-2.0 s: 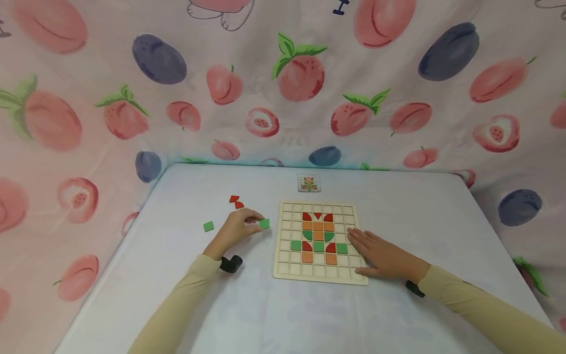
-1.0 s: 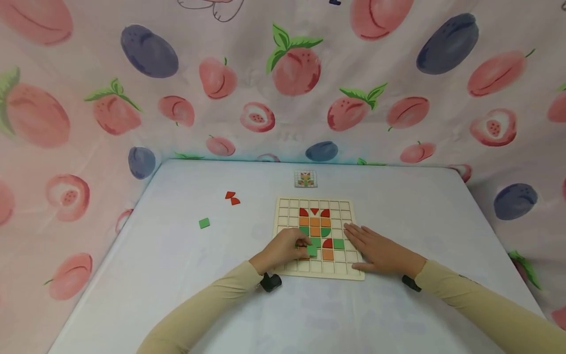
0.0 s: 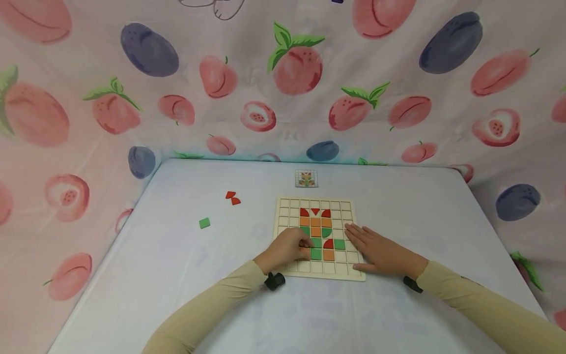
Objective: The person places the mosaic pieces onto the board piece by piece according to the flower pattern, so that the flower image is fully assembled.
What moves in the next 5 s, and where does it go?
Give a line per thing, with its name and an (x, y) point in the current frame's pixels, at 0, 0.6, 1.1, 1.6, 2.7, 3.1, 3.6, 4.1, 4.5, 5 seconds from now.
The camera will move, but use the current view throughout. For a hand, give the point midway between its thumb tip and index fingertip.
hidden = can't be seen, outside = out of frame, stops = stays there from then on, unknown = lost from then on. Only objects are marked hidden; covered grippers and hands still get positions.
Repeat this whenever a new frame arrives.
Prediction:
red quarter-circle tile: (236, 202) (236, 202) (236, 202) (236, 202) (236, 202) (236, 202) (236, 202) (235, 201) (236, 205) (245, 209)
left hand: (314, 253) (307, 245) (260, 212) (223, 205) (205, 223) (211, 220) (230, 207) (237, 202) (236, 205) (246, 210)

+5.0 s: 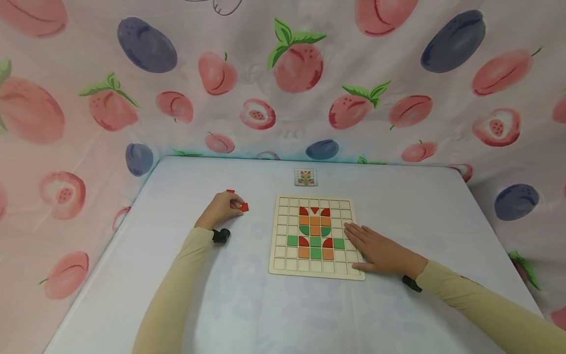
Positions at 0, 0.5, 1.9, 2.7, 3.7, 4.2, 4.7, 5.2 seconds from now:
red quarter-circle tile: (244, 207) (244, 209) (250, 213) (272, 222) (288, 251) (286, 251) (288, 257) (289, 255)
left hand: (245, 209) (247, 210) (252, 214) (274, 224) (290, 250) (288, 251) (289, 253) (291, 257)

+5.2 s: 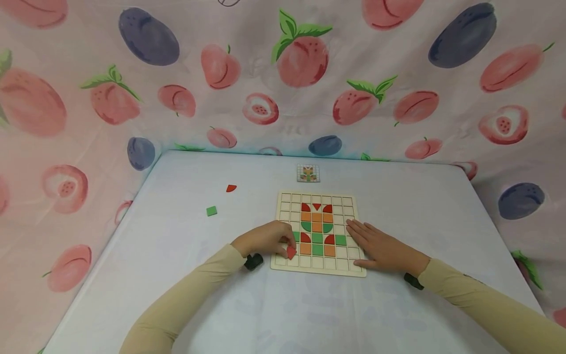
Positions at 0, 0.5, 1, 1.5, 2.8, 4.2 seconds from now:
red quarter-circle tile: (231, 188) (231, 188) (231, 188) hidden (232, 189) (322, 235)
left hand: (293, 254) (294, 250) (294, 247) (258, 197) (235, 191) (324, 238)

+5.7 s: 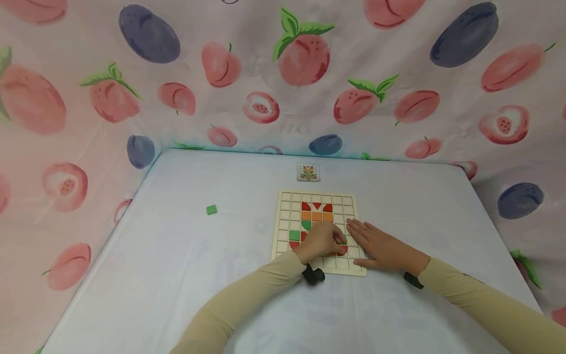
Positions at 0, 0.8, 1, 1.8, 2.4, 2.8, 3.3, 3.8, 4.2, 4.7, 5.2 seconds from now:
green square tile: (211, 209) (211, 209) (211, 209) (211, 209) (211, 209) (211, 209) (212, 209) (233, 212) (267, 219) (300, 240) (315, 254)
left hand: (347, 248) (341, 248) (335, 242) (259, 206) (219, 202) (216, 207) (213, 210) (234, 212) (269, 221) (300, 242) (314, 254)

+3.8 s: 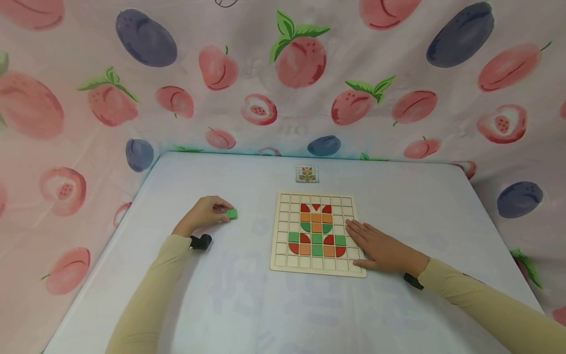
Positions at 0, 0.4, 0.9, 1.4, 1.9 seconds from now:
green square tile: (232, 214) (266, 221) (298, 241) (314, 255) hidden
left hand: (233, 214) (268, 223) (299, 243) (313, 256) unknown

